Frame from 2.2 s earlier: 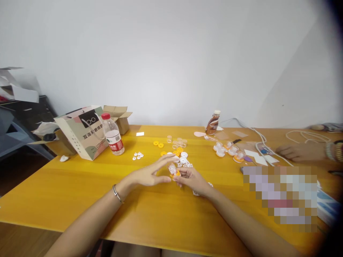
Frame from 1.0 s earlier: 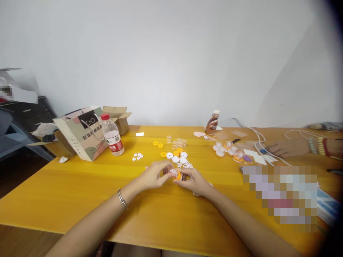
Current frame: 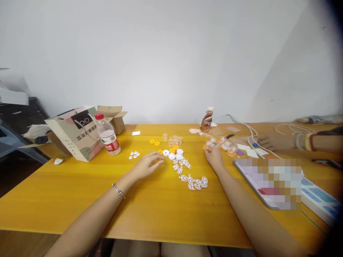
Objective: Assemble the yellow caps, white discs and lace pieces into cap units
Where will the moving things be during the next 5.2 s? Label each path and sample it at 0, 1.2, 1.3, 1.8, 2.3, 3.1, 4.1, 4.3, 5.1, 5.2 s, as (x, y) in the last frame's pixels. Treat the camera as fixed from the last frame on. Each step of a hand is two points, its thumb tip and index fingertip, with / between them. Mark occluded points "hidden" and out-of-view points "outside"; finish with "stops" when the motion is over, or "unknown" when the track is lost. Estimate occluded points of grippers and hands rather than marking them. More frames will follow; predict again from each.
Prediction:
yellow cap: (160, 151) (160, 151) (160, 151) (161, 152) (166, 177) stops
left hand: (163, 162)/(165, 161) (167, 178)/(167, 179) (166, 174)/(166, 173) (162, 156)/(161, 153) (165, 181)/(166, 169) (142, 163)/(143, 167) (165, 177)/(165, 178) stops
right hand: (207, 149)/(211, 143) (207, 148)/(213, 152) (207, 147)/(213, 152) (206, 147)/(212, 152) (204, 147)/(210, 153) (171, 176)/(169, 172) (167, 180)/(167, 173) stops

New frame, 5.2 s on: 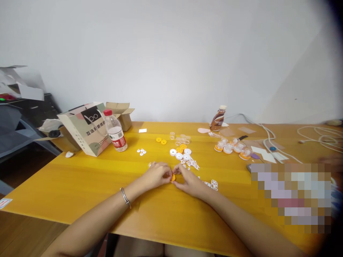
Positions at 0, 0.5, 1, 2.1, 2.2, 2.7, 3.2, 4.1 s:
yellow cap: (174, 178) (176, 169) (178, 165) (177, 168) (177, 168) (177, 167) (178, 167) (176, 173)
left hand: (172, 178)/(171, 178) (170, 168)/(173, 167) (158, 166)/(158, 167) (173, 173)/(175, 171) (173, 172)/(176, 171) (173, 175)/(177, 173) (164, 173)/(163, 171) (168, 166)/(172, 166)
right hand: (174, 182)/(173, 175) (175, 173)/(174, 166) (178, 169)/(178, 162) (176, 174)/(174, 164) (176, 173)/(175, 164) (178, 171)/(175, 163) (179, 170)/(178, 164) (176, 174)/(179, 165)

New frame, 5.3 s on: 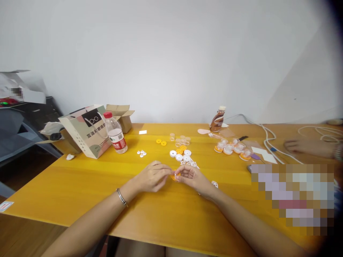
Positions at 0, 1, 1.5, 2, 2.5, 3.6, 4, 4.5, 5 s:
yellow cap: (176, 176) (177, 170) (184, 160) (192, 154) (193, 153) (183, 165) (182, 168) stops
small white plastic insert: (176, 176) (178, 169) (183, 160) (191, 153) (192, 153) hidden hidden hidden hidden
round white cap disc: (179, 157) (179, 157) (179, 157) (179, 157) (179, 156) (178, 163) (178, 166) stops
left hand: (165, 178)/(174, 174) (167, 173)/(174, 165) (172, 147)/(177, 144) (179, 152)/(179, 152) (181, 161)/(182, 159) (179, 165)/(179, 161) (179, 168)/(179, 166) stops
right hand: (176, 178)/(177, 174) (180, 172)/(178, 165) (185, 163)/(185, 155) (191, 157)/(194, 150) (191, 156)/(195, 149) (180, 169)/(180, 161) (180, 173)/(178, 160) (178, 172)/(179, 165) (177, 173)/(179, 164)

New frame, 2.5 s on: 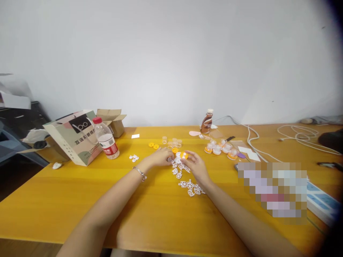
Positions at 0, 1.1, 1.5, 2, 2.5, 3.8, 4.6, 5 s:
yellow cap: (183, 155) (173, 167) (172, 170) (172, 171) (172, 170) (172, 169) stops
small white plastic insert: (182, 155) hidden hidden hidden hidden (170, 169) (171, 166) (172, 166)
round white cap disc: (170, 159) (169, 166) (169, 169) (168, 169) (168, 169) (165, 165) (165, 164) (160, 186)
left hand: (172, 163)/(173, 162) (170, 167)/(170, 164) (170, 171)/(170, 169) (170, 173)/(170, 169) (169, 173)/(170, 168) (166, 168)/(167, 162) (164, 167)/(168, 159) (158, 193)/(162, 187)
right hand: (182, 159)/(185, 151) (171, 172)/(171, 164) (171, 175)/(168, 163) (169, 175)/(170, 167) (168, 176)/(170, 167) (170, 173)/(170, 165) (170, 171)/(171, 161) (171, 170)/(171, 163)

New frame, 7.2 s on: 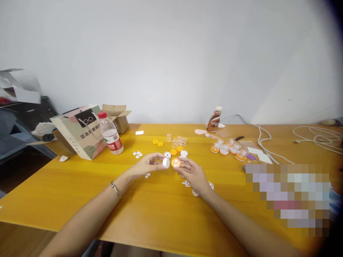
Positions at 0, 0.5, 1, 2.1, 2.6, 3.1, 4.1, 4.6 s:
round white cap disc: (166, 163) (171, 166) (172, 168) (165, 180) stops
white lace piece: hidden hidden hidden hidden hidden (187, 168) (180, 160) (180, 163)
left hand: (165, 167)/(167, 158) (171, 169)/(172, 162) (173, 170)/(174, 168) (170, 188)/(170, 178) (172, 169)/(175, 167) (180, 171)/(182, 173) (177, 162)/(180, 157) (179, 165)/(181, 160)
right hand: (176, 168)/(177, 159) (174, 171)/(176, 164) (175, 174)/(172, 167) (195, 166)/(200, 168) (191, 180)/(192, 179) (190, 175)/(191, 174) (183, 164)/(181, 162) (181, 164)/(181, 164)

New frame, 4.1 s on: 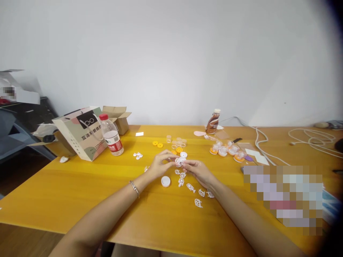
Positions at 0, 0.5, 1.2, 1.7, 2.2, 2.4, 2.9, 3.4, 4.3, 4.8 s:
round white cap disc: (166, 181) (166, 181) (166, 181) (166, 181) (166, 181) (166, 181) (166, 181) (166, 183) (178, 167) (175, 172)
white lace piece: (180, 161) (180, 164) (180, 164) (178, 162) (178, 163) (178, 166) (164, 175) (166, 180) (176, 163) (173, 170)
clear plastic dome: (169, 139) (169, 139) (169, 139) (169, 139) (169, 139) (169, 139) (169, 139) (169, 139) (167, 142) (171, 169)
left hand: (177, 163)/(179, 158) (179, 166)/(181, 161) (177, 167)/(180, 166) (178, 164)/(180, 159) (179, 166)/(179, 160) (181, 169)/(183, 162) (165, 175)/(170, 174) (166, 182)/(168, 182) (167, 143)/(167, 140) (172, 169)/(173, 163)
right hand: (182, 165)/(180, 163) (181, 166)/(181, 165) (185, 160)/(184, 160) (182, 164)/(180, 160) (182, 165)/(179, 161) (181, 165)/(182, 163) (169, 187)/(168, 174) (167, 187)/(165, 179) (175, 170)/(176, 164) (174, 176)/(170, 170)

